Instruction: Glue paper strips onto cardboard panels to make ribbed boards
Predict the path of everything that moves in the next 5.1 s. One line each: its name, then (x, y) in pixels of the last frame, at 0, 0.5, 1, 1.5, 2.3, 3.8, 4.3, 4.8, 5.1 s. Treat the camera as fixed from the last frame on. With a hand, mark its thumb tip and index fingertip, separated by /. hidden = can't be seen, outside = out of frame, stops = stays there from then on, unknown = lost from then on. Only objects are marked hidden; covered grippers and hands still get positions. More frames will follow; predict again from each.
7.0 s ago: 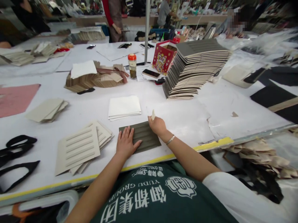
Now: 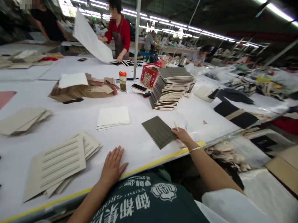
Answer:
olive ribbed panel: (159, 131) (162, 129) (179, 125) stops
cream creasing tool: (176, 128) (184, 127) (164, 131) (162, 123) stops
beige ribbed cardboard panel: (57, 165) (57, 165) (58, 167) (93, 151) (132, 150) (135, 150) (133, 154) hidden hidden
olive cover sheet with white backing: (113, 116) (113, 116) (113, 116) (113, 116) (112, 116) (150, 124) (131, 124) (129, 143) (129, 141)
left hand: (126, 163)/(124, 150) (127, 162)/(125, 151) (82, 173)/(76, 155) (108, 156)/(111, 140) (125, 122)/(124, 123) (134, 152)/(130, 139) (125, 139)/(123, 133) (121, 153)/(119, 151) (121, 151)/(118, 150)
right hand: (172, 130)/(172, 132) (178, 129)/(178, 128) (161, 136)/(161, 130) (162, 124)/(164, 124) (129, 118)/(128, 120) (155, 118)/(157, 120) (145, 124)/(145, 128) (144, 149)/(149, 150) (146, 148)/(150, 150)

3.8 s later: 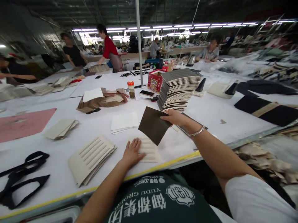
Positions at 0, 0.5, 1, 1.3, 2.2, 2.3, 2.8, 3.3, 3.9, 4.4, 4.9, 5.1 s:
olive cover sheet with white backing: (155, 125) (138, 126) (139, 143) (139, 141) (141, 142) (141, 143) (140, 145) (140, 146) (142, 143) stops
left hand: (144, 153)/(140, 141) (135, 140)/(133, 135) (133, 153)/(131, 152) (133, 152)/(130, 151) (133, 152)/(130, 150) (133, 152)/(131, 151) (129, 160)/(126, 159) (128, 161)/(126, 161) (149, 159)/(154, 154) (157, 155)/(158, 153) (155, 150)/(154, 148) (155, 150)/(153, 148)
right hand: (160, 119)/(162, 121) (151, 125)/(152, 129) (154, 150)/(159, 151) (155, 149)/(160, 151) (156, 149)/(159, 151) (156, 149)/(159, 151) (156, 151)/(160, 153) (156, 152)/(160, 154) (156, 150)/(159, 151) (153, 141)/(155, 142) (151, 135)/(151, 136) (151, 134)/(150, 135)

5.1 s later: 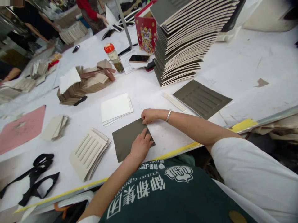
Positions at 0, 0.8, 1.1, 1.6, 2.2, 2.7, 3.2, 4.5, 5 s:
olive cover sheet with white backing: (133, 139) (133, 140) (133, 141) (132, 142) (127, 141) (127, 139) (127, 139) (129, 141) (130, 141)
left hand: (151, 142)/(150, 139) (136, 147)/(140, 143) (133, 165)/(138, 156) (124, 168)/(130, 159) (119, 163)/(122, 158) (129, 153)/(125, 151) (130, 150)/(126, 145) (121, 137)/(121, 135) (123, 136)/(121, 131)
right hand: (145, 123)/(145, 124) (146, 125)/(144, 122) (149, 155)/(144, 153) (154, 154)/(146, 151) (144, 153)/(140, 151) (138, 151)/(139, 148) (135, 146)/(135, 143) (134, 133)/(135, 130) (138, 128)/(137, 126)

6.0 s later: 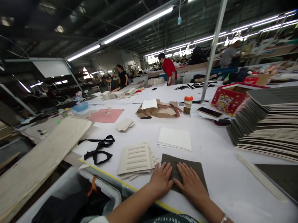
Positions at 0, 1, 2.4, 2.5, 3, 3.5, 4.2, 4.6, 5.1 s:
cream creasing tool: (261, 177) (239, 157) (223, 188) (231, 201) (275, 202) (207, 162) (182, 152) (207, 158) (214, 173)
olive cover sheet with white backing: (183, 175) (186, 171) (190, 172) (189, 171) (187, 168) (187, 167) (189, 173) (189, 171) (189, 170)
left hand: (175, 182)/(173, 167) (186, 169)/(179, 155) (195, 175)/(190, 160) (195, 174)/(190, 160) (208, 203)/(216, 192) (205, 204)/(212, 197) (205, 207)/(211, 197) (205, 206)/(210, 196) (202, 191)/(197, 174)
right hand: (174, 180)/(175, 166) (247, 168)/(247, 164) (219, 179)/(219, 183) (226, 191)/(224, 195) (248, 192)/(245, 190) (202, 161)/(201, 163) (180, 156)/(178, 156) (202, 161)/(200, 161) (210, 173)/(209, 178)

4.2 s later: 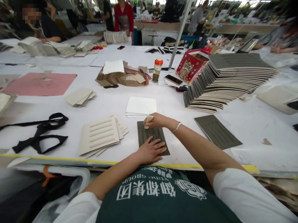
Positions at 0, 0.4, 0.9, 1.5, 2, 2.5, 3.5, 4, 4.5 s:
cream creasing tool: (148, 121) (167, 123) (171, 133) (167, 140) (164, 142) (158, 135) (155, 121) (159, 128) (156, 127)
left hand: (162, 159)/(167, 150) (163, 157)/(167, 149) (161, 148)/(159, 136) (158, 151)/(156, 135) (158, 154)/(155, 136) (154, 156)/(149, 134) (151, 154)/(147, 132) (155, 160)/(152, 136) (149, 160)/(148, 135)
right hand: (147, 126)/(144, 126) (164, 126)/(162, 126) (168, 134)/(167, 137) (164, 137)/(164, 139) (160, 139)/(160, 143) (155, 134)/(154, 137) (154, 123)/(153, 126) (157, 129)/(156, 131) (153, 127)/(153, 130)

